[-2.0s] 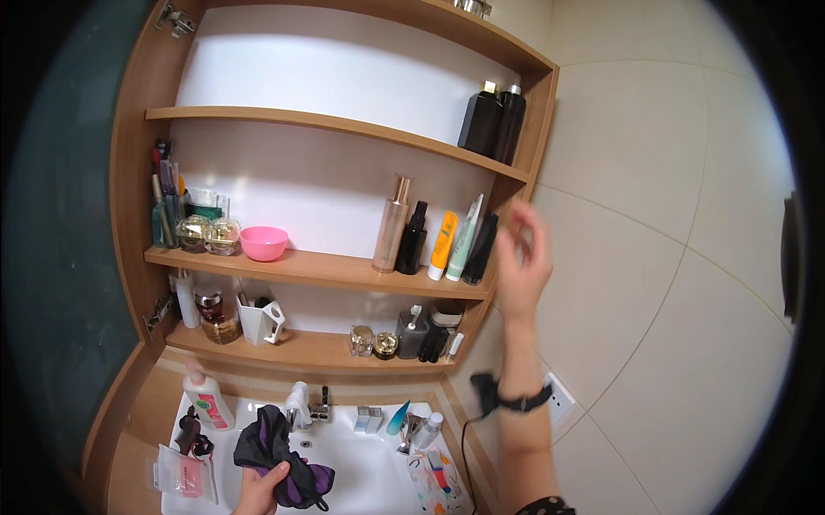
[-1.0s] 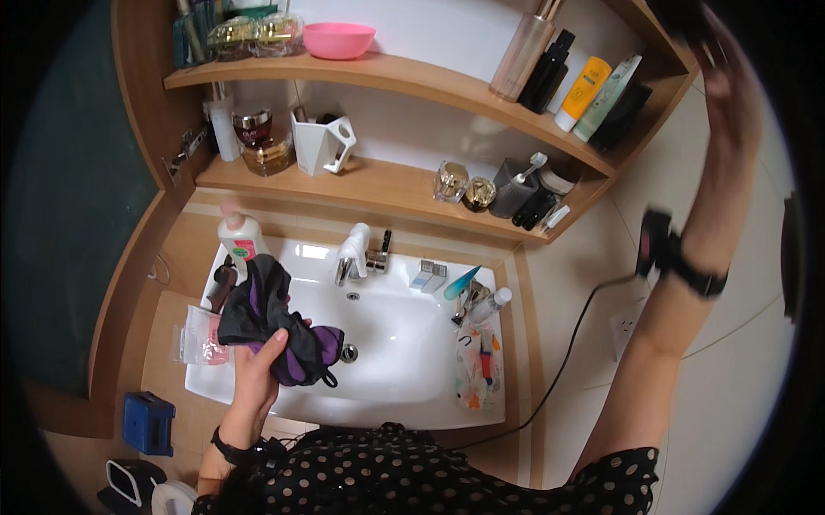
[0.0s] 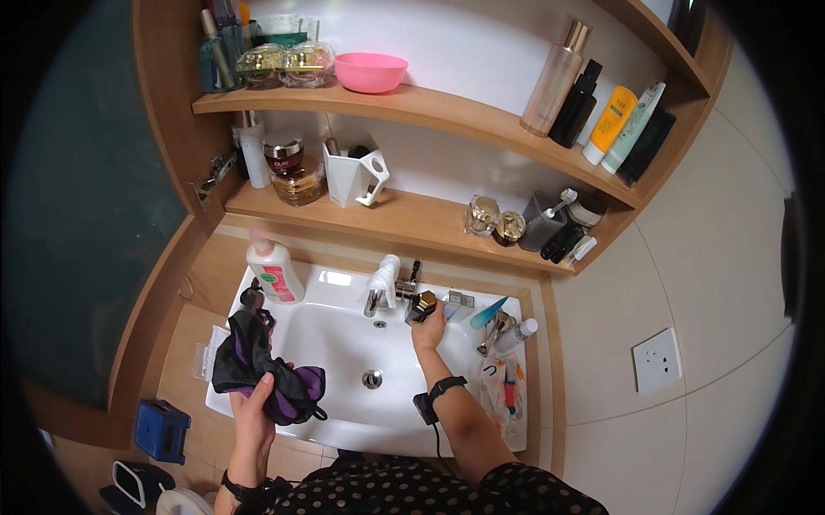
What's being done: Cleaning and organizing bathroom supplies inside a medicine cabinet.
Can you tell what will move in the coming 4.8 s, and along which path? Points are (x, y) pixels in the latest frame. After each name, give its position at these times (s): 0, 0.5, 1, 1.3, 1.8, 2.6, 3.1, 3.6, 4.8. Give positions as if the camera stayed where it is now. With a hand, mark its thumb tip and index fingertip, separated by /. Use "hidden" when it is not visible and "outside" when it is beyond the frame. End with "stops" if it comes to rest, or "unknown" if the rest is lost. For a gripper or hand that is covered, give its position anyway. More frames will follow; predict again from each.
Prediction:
black and purple cleaning cloth: (266, 370) (271, 378) (279, 376) (296, 370) (316, 361) (289, 360) (272, 351) (226, 386) (242, 368)
dark round bottle with silver cap: (686, 23) (686, 23) (686, 23) (686, 23) (689, 23) (669, 15) (722, 77) (329, 343) (314, 283)
left hand: (271, 377)/(254, 346) (279, 388)/(260, 356) (282, 388)/(263, 356) (302, 377)/(298, 358) (317, 367)/(306, 335) (291, 367)/(284, 346) (276, 360)/(263, 328) (233, 390)/(220, 363) (242, 377)/(243, 348)
right hand: (414, 320)/(433, 300) (407, 318)/(436, 303) (410, 312)/(442, 300) (409, 332)/(429, 309) (691, 36)/(711, 30) (663, 17)/(697, 34) (729, 98)/(719, 68) (325, 362)/(337, 325) (301, 356)/(300, 330)

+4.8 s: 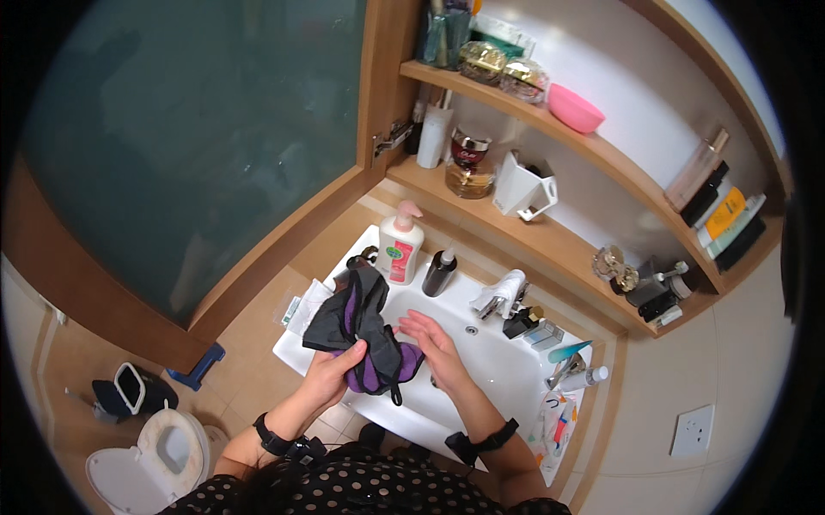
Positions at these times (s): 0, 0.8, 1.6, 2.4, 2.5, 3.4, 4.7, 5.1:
black and purple cleaning cloth: (361, 332) (488, 367) hidden (711, 57) (756, 115) (756, 139) (771, 179) (771, 169)
left hand: (361, 341)/(365, 314) (447, 327)/(448, 317) (650, 254)/(670, 130) outside outside outside outside outside
right hand: (410, 338)/(409, 313) (541, 360)/(527, 343) unknown

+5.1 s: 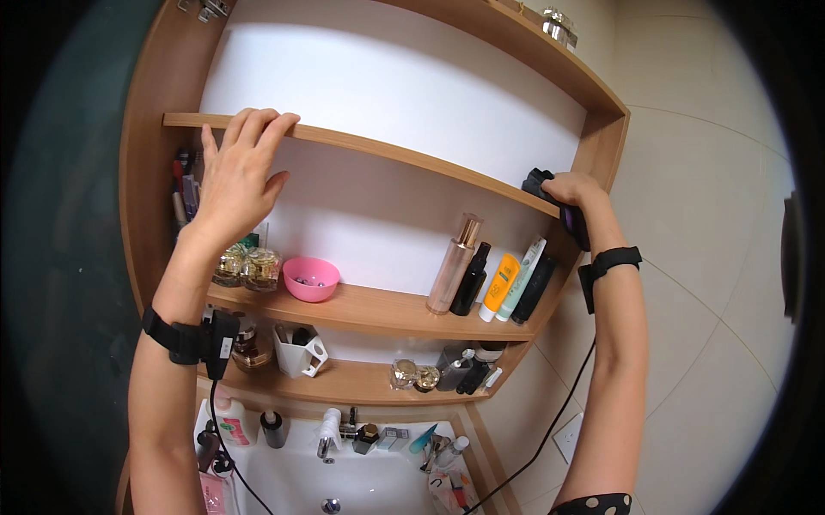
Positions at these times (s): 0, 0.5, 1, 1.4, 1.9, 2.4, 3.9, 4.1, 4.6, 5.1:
black and purple cleaning cloth: (556, 202) (536, 199) (544, 194) (417, 154) (376, 147) (422, 161) (253, 65) (206, 82) (225, 36) (371, 43)
left hand: (272, 171)/(293, 119) (279, 168)/(304, 120) (261, 165)/(296, 120) (250, 162)/(289, 120) (254, 168)/(295, 121) (193, 256)/(192, 213) (170, 341)/(175, 315) (157, 342)/(159, 316) (165, 383)/(171, 365) (187, 315)/(187, 287)
right hand: (549, 185)/(557, 190) (535, 178)/(543, 185) (523, 171)/(532, 192) (423, 122)/(421, 160) (347, 111)/(379, 143) (366, 116)/(394, 144) (272, 7)/(261, 24) (212, 31)/(225, 52) outside/(254, 9) (439, 20)/(412, 22)

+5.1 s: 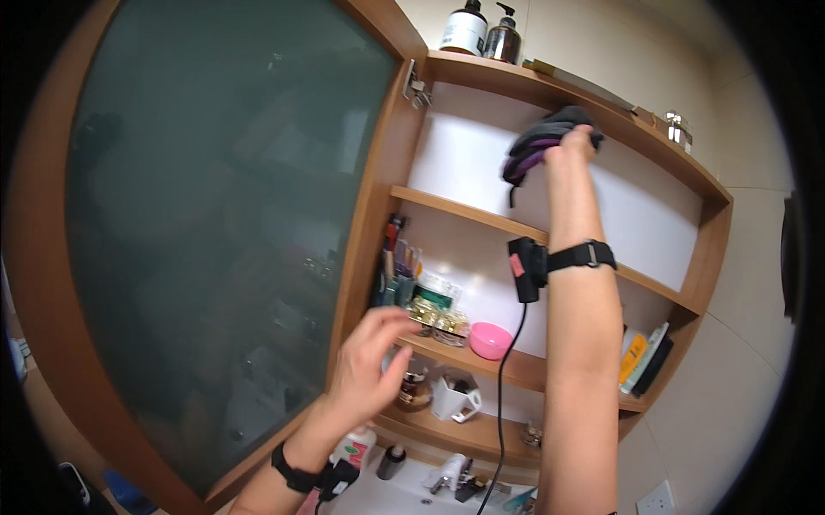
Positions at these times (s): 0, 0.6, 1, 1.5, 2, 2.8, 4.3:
black and purple cleaning cloth: (544, 143) (568, 170) (483, 130) (552, 187) (528, 196) (594, 225) (648, 206)
left hand: (409, 351)/(416, 331) (442, 241)/(458, 202) (437, 241)/(460, 201) (437, 236)/(464, 200) (439, 233)/(451, 195) (428, 233)/(448, 199) (427, 237)/(449, 201)
right hand: (595, 126)/(573, 124) (542, 151)/(570, 128) (455, 134)/(459, 95) (538, 212)/(519, 176) (516, 213)/(494, 196) (598, 250)/(565, 234) (621, 181)/(640, 163)

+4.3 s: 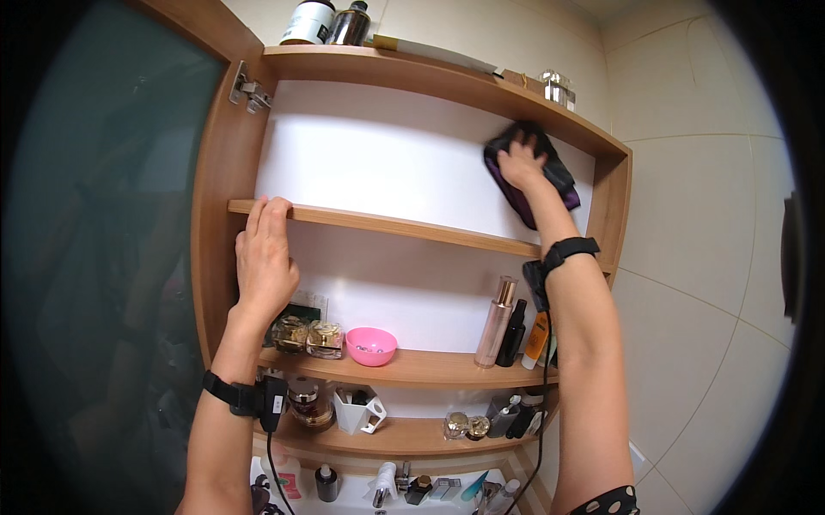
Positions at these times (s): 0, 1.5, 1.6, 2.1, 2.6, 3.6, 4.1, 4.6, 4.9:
black and purple cleaning cloth: (531, 174) (572, 210) (579, 214) (592, 225) (537, 234) (619, 217) (628, 191) (596, 240) (574, 250)
left hand: (275, 249)/(288, 206) (264, 246)/(282, 199) (265, 244)/(281, 198) (264, 247)/(283, 199) (266, 249)/(284, 199) (257, 247)/(278, 198) (261, 245)/(282, 199) (266, 246)/(288, 197) (259, 247)/(280, 201)
right hand: (497, 152)/(517, 132) (570, 191)/(587, 179) (573, 195)/(588, 184) (592, 212)/(589, 198) (550, 238)/(533, 234) (592, 235)/(592, 222) (603, 204)/(600, 198) (574, 236)/(570, 227) (556, 243)/(558, 241)

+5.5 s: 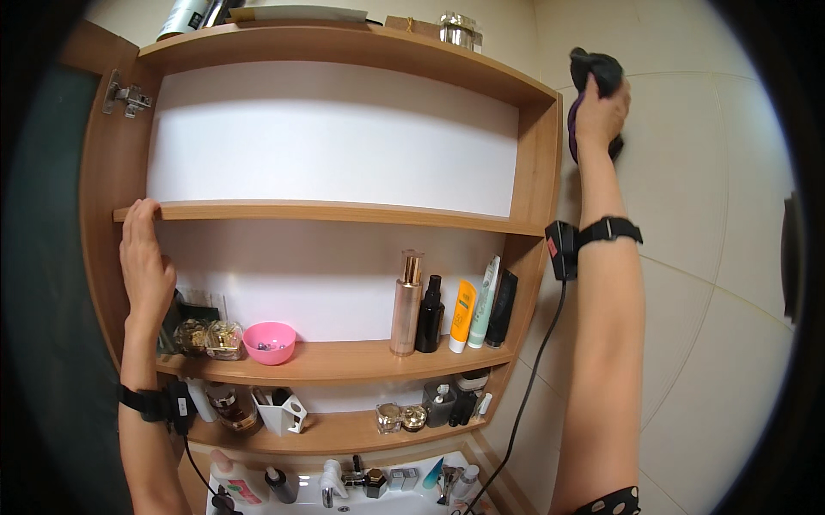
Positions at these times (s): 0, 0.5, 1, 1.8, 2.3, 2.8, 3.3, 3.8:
black and purple cleaning cloth: (594, 100) (551, 199) (554, 174) (504, 230) (264, 228) (486, 230) (506, 158) (380, 128)
right hand: (581, 78)/(604, 75) (538, 168)/(553, 153) (543, 154)/(554, 144) (477, 203)/(479, 196) (212, 203)/(229, 194) (454, 208)/(470, 213) (507, 120)/(520, 119) (364, 149)/(345, 95)

